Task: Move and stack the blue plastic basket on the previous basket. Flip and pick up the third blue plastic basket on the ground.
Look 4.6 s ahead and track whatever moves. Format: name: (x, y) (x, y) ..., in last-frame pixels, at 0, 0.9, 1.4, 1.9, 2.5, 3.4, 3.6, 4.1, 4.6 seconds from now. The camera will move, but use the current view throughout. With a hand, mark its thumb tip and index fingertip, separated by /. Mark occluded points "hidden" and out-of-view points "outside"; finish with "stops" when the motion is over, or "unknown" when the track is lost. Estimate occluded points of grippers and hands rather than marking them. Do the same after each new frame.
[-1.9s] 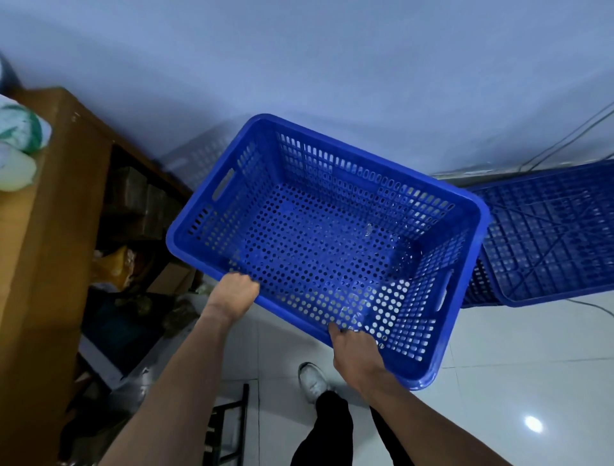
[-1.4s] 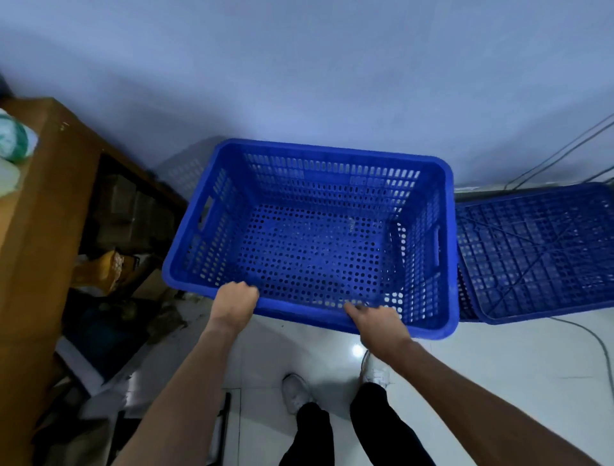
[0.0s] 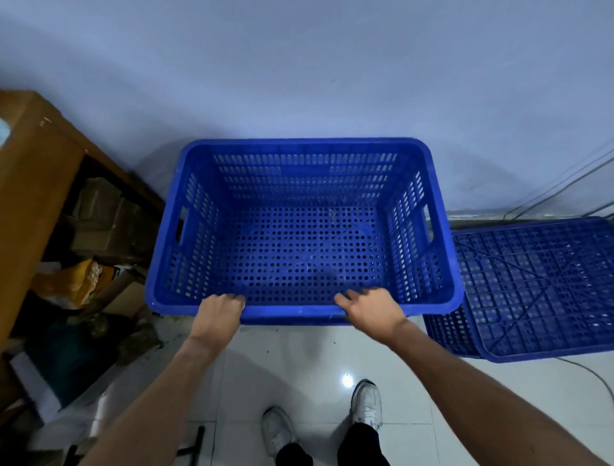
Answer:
left hand: (228, 311)/(234, 313) (231, 298)/(236, 299) (228, 298)/(234, 296) (257, 336)/(254, 292) (385, 411)/(379, 372) outside outside (546, 240)/(540, 241) (513, 239)/(507, 223)
right hand: (364, 323)/(351, 304) (342, 304)/(344, 288) (338, 299)/(343, 283) (390, 313)/(379, 287) outside/(549, 453) outside outside (594, 351)/(582, 357) (585, 350)/(574, 355)

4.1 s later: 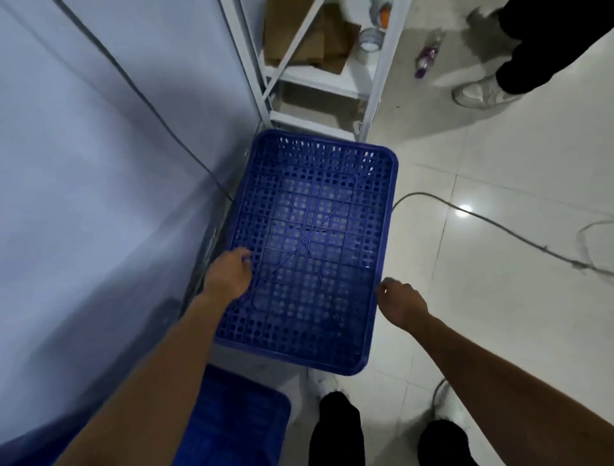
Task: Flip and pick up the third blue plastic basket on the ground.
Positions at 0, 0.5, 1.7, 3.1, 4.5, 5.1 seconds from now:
blue plastic basket: (307, 248) (307, 246) (459, 297) (486, 297) (488, 295) (440, 280)
left hand: (246, 258)/(247, 254) (242, 254)/(223, 245) (389, 268)/(376, 282) (432, 292)/(413, 286) (544, 330)/(522, 301) (409, 268)/(391, 265)
right hand: (381, 286)/(384, 293) (379, 263)/(382, 269) (570, 304)/(572, 322) (598, 327)/(601, 339) (572, 308)/(549, 320) (519, 308)/(522, 319)

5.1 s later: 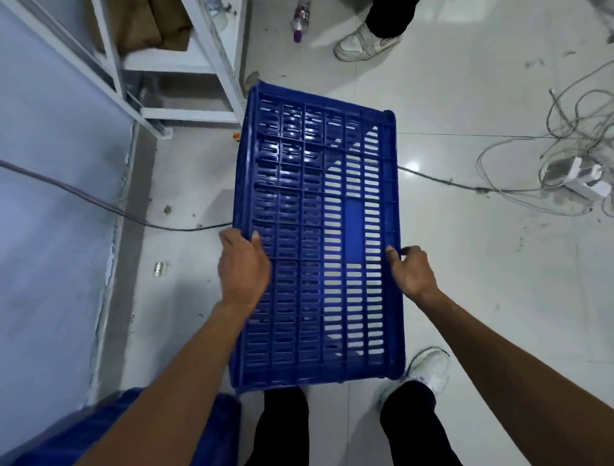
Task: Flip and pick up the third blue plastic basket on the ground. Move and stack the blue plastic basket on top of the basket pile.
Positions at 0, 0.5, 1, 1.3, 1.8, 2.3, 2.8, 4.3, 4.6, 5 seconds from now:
blue plastic basket: (319, 238) (276, 241) (327, 252) (394, 247) (419, 239) (379, 241) (338, 251) (389, 324) outside hidden
left hand: (254, 233)/(242, 236) (202, 238)/(193, 238) (252, 246)/(245, 254) (311, 256)/(307, 263) (346, 259)/(336, 262) (372, 230)/(369, 234) (268, 249)/(259, 249) (194, 342)/(185, 362) outside unknown
right hand: (389, 245)/(402, 255) (346, 235)/(338, 263) (403, 235)/(394, 266) (479, 234)/(469, 270) (504, 233)/(494, 265) (374, 248)/(384, 242) (330, 268)/(336, 262) (531, 205)/(542, 214) outside unknown

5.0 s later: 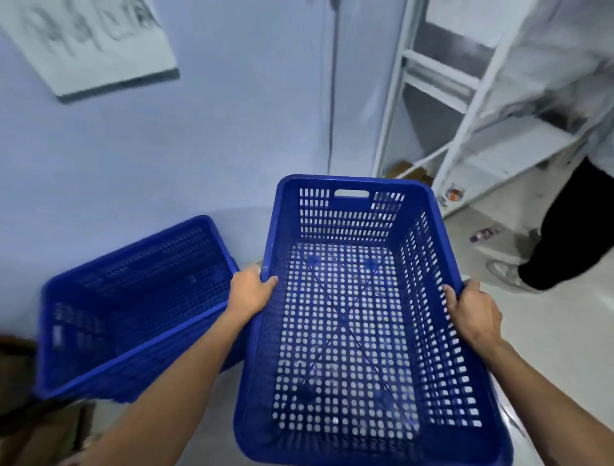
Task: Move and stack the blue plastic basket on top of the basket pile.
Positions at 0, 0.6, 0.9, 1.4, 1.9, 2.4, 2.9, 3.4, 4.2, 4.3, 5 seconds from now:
blue plastic basket: (360, 322) (289, 310) (261, 296) (180, 302) (111, 318) (116, 287) (119, 286) (63, 308) (59, 308) (59, 308) (37, 279)
left hand: (275, 276)/(263, 285) (148, 295)/(126, 321) (102, 310)/(81, 343) outside/(7, 429) outside (7, 359)/(12, 389) (19, 340)/(22, 354) (4, 376)/(8, 356) outside outside (2, 351)/(0, 348)
right hand: (451, 287)/(466, 295) (361, 219)/(380, 218) (312, 183)/(328, 179) (175, 176)/(190, 166) (119, 196)/(120, 195) (127, 194)/(124, 193) (123, 204)/(132, 192) (17, 332)/(75, 303) (80, 368)/(86, 360) (79, 366)/(82, 358) (108, 293)/(93, 289)

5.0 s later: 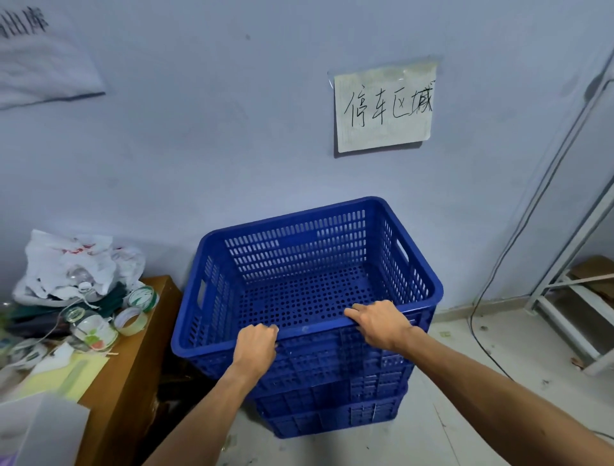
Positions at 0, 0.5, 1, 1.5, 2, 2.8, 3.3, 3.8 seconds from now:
blue plastic basket: (309, 288) (316, 287) (320, 281) (321, 281) (318, 281) (320, 282) (316, 281) (321, 281)
left hand: (274, 339)/(270, 336) (280, 331)/(280, 326) (288, 321)/(284, 316) (279, 328)/(279, 319) (258, 330)/(256, 314) (230, 334)/(238, 324) (237, 346)/(237, 318) (265, 361)/(243, 313)
right hand: (361, 318)/(348, 310) (372, 319)/(363, 313) (375, 307)/(366, 301) (369, 310)/(365, 297) (368, 308)/(371, 297) (367, 311)/(369, 294) (364, 311)/(366, 297) (366, 312)/(371, 299)

